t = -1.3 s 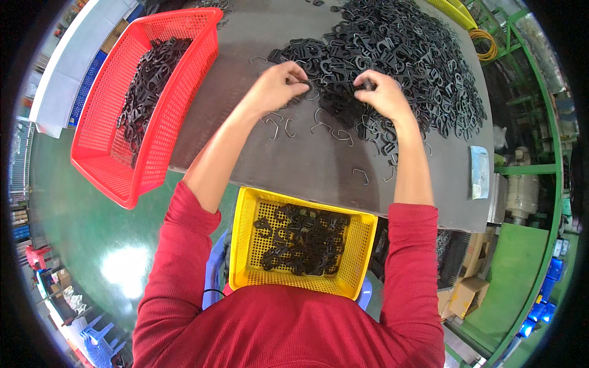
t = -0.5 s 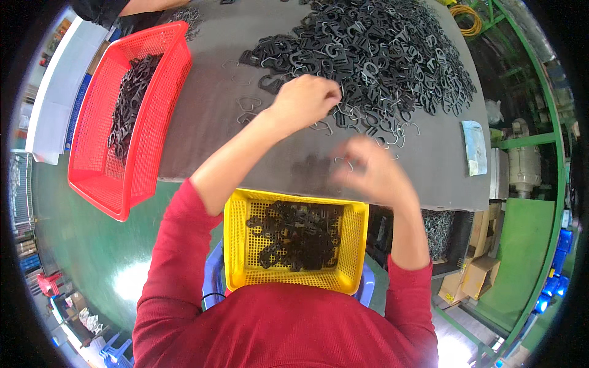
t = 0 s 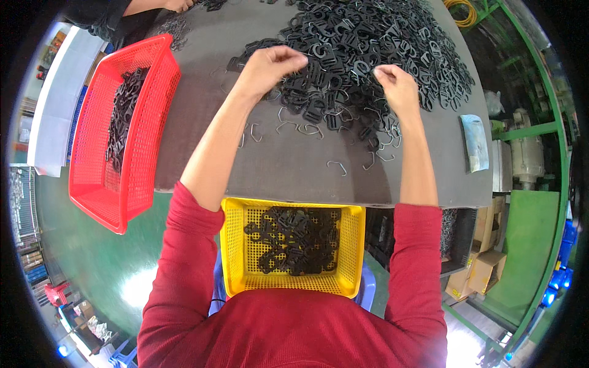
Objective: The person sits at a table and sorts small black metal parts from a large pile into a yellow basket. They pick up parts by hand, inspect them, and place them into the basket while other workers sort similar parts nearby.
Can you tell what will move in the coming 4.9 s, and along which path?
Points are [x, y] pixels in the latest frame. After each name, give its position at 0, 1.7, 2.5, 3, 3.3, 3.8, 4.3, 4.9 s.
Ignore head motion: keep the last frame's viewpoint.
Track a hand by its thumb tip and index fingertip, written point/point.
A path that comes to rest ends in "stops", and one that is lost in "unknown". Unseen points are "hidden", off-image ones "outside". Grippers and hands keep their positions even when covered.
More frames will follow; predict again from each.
bunch of black hooks: hidden hidden hidden [364, 87] [366, 83] [367, 88] [312, 93] [325, 112]
left hand: [304, 67]/[305, 66] [319, 67]/[313, 60] [304, 178]/[301, 166] [286, 79]/[284, 70] [261, 68]/[261, 65] [246, 67]/[245, 67] [235, 71]/[235, 70] [239, 62]/[242, 60]
right hand: [374, 69]/[377, 66] [342, 60]/[355, 60] [339, 126]/[344, 115] [367, 74]/[365, 71] [362, 64]/[360, 64] [355, 71]/[354, 71] [299, 107]/[309, 97] [301, 107]/[302, 104]

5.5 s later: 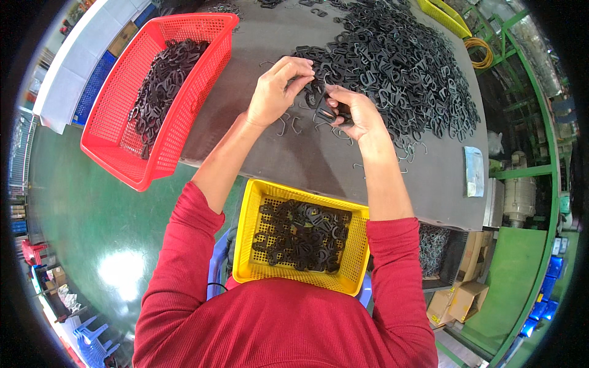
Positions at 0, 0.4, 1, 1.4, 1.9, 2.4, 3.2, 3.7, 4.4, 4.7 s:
bunch of black hooks: [341, 112] [356, 96] hidden hidden hidden hidden hidden hidden hidden hidden
bunch of black hooks: [296, 79] [294, 86] [293, 149] hidden hidden hidden hidden hidden hidden hidden
bunch of black hooks: hidden hidden hidden hidden [333, 87] [351, 97] hidden hidden hidden hidden
bunch of black hooks: hidden hidden hidden hidden [403, 120] [389, 143] [393, 172] hidden hidden hidden
tangled clump of black hooks: hidden hidden hidden hidden hidden hidden hidden hidden [398, 108] [404, 122]
left hand: [309, 78]/[309, 71] [296, 64]/[306, 70] [315, 135]/[304, 140] [341, 130]/[341, 121] [333, 77]/[337, 82] [362, 89]/[360, 92] [359, 135]/[356, 118] [355, 118]/[352, 112] [387, 94]/[381, 87] [393, 112]/[392, 102]
right hand: [329, 88]/[325, 90] [339, 86]/[338, 89] [366, 131]/[367, 132] [367, 143]/[366, 133] [409, 113]/[405, 111] [388, 137]/[393, 135] [396, 165]/[391, 166] [385, 144]/[392, 141] [407, 111]/[411, 113] [417, 119]/[412, 119]

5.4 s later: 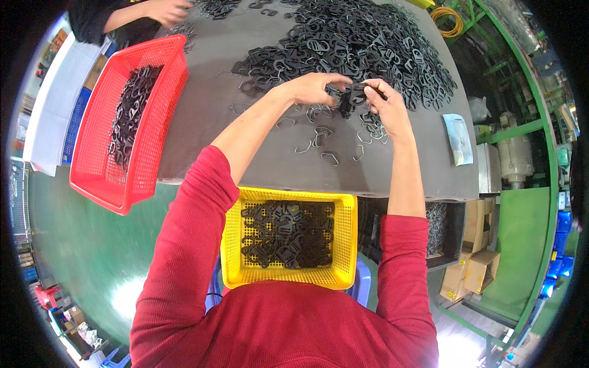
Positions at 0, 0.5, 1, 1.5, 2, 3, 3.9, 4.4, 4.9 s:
tangled clump of black hooks: [348, 96] [327, 174] hidden hidden hidden hidden hidden hidden hidden
bunch of black hooks: hidden hidden hidden hidden hidden [313, 91] [308, 90] [300, 83] [300, 91]
bunch of black hooks: hidden hidden hidden hidden hidden hidden [341, 90] [341, 84] [354, 110]
left hand: [337, 105]/[349, 83] [310, 189]/[309, 181] [354, 118]/[353, 103] [312, 77]/[316, 79] [340, 93]/[342, 91] [319, 76]/[322, 82] [315, 96]/[314, 92] [307, 78]/[307, 75] [302, 87]/[308, 80]
right hand: [365, 89]/[361, 87] [336, 159]/[334, 155] [375, 116]/[382, 111] [380, 86]/[377, 86] [403, 89]/[402, 89] [389, 98]/[390, 103] [338, 99]/[347, 85] [344, 88]/[354, 79] [361, 111]/[356, 101]

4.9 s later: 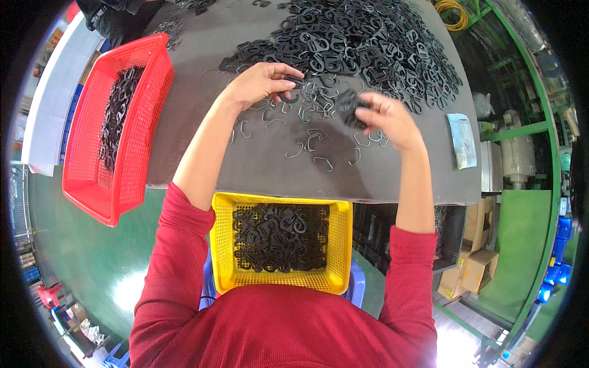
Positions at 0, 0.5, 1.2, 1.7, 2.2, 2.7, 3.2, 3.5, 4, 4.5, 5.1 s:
bunch of black hooks: hidden hidden hidden [257, 89] [255, 65] [257, 104] [278, 191] hidden hidden hidden hidden
bunch of black hooks: hidden hidden hidden hidden hidden hidden [324, 92] [346, 79] hidden hidden hidden
bunch of silver wire clips: [318, 124] [318, 124] [318, 124] [318, 124] [318, 124] [318, 124] [318, 124] [318, 124] [318, 124] [333, 117] [336, 141]
left hand: [293, 84]/[300, 76] [282, 83]/[289, 76] [258, 73]/[259, 66] [273, 89]/[271, 76] [245, 57]/[255, 57] [263, 115]/[254, 96] [279, 192]/[277, 183] [243, 137]/[237, 117] [280, 145]/[264, 108] [334, 115]/[324, 85] [334, 119]/[341, 103]
right hand: [358, 111]/[353, 98] [331, 87]/[335, 86] [360, 95]/[366, 95] [366, 104]/[370, 105] [345, 69]/[346, 66] [330, 123]/[339, 116] [320, 97]/[334, 87] [339, 87]/[348, 78] [348, 146]/[352, 131] [347, 100]/[362, 83] [346, 111]/[349, 95]

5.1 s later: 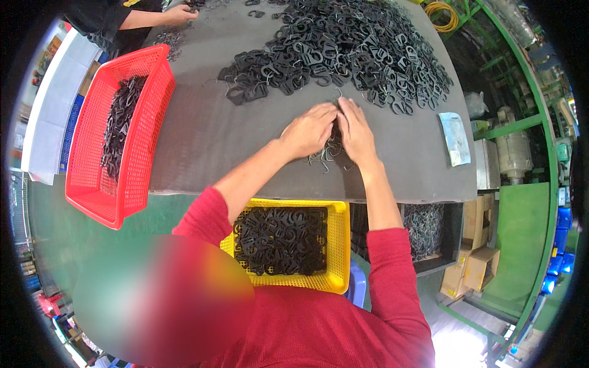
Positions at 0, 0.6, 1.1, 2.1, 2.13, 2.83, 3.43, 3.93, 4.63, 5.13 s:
bunch of silver wire clips: [331, 144] [349, 142] hidden hidden hidden hidden hidden hidden hidden hidden
small heap of black hooks: [248, 75] [248, 75] [248, 75] [298, 102] [301, 106] [308, 110] hidden hidden hidden hidden
bunch of black hooks: hidden hidden hidden hidden hidden [233, 88] [210, 90] [255, 105] [255, 104] [220, 89]
left hand: [328, 124]/[335, 108] [263, 99]/[272, 94] [263, 101]/[271, 96] [299, 95]/[298, 81] [303, 99]/[302, 86] [240, 79]/[242, 74] [214, 81]/[219, 75] [263, 106]/[254, 93] [262, 105]/[254, 91] [220, 81]/[225, 69]
right hand: [340, 115]/[342, 100] [320, 129]/[320, 112] [431, 185]/[436, 173] [286, 123]/[307, 77] [290, 124]/[310, 79] [349, 98]/[355, 88] [278, 96]/[278, 82] [309, 54]/[306, 53] [311, 68]/[309, 69] [287, 86]/[301, 80]

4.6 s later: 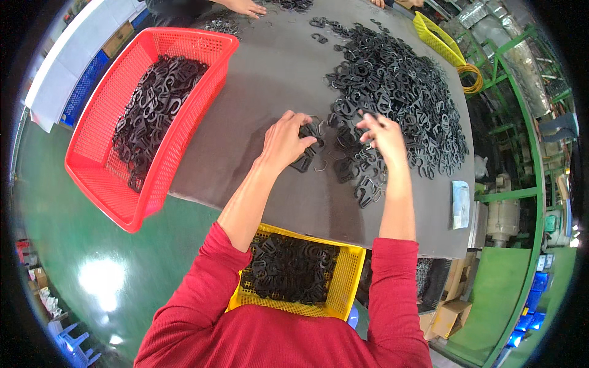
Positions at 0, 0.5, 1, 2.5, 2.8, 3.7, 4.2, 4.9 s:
bunch of black hooks: [306, 134] [283, 110] hidden [296, 123] [286, 136] [324, 109] [280, 114] [297, 128]
bunch of black hooks: hidden hidden hidden hidden hidden [368, 165] [355, 235] hidden
left hand: [313, 138]/[308, 121] [287, 102]/[294, 91] [321, 155]/[310, 136] [289, 105]/[298, 114] [292, 108]/[291, 123] [335, 121]/[333, 111] [285, 91]/[289, 96] [304, 138]/[296, 123]
right hand: [368, 119]/[364, 117] [337, 125]/[350, 123] [327, 132]/[335, 122] [337, 135]/[334, 124] [355, 127]/[361, 122] [369, 170]/[376, 161] [349, 238]/[350, 225] [371, 120]/[372, 122]

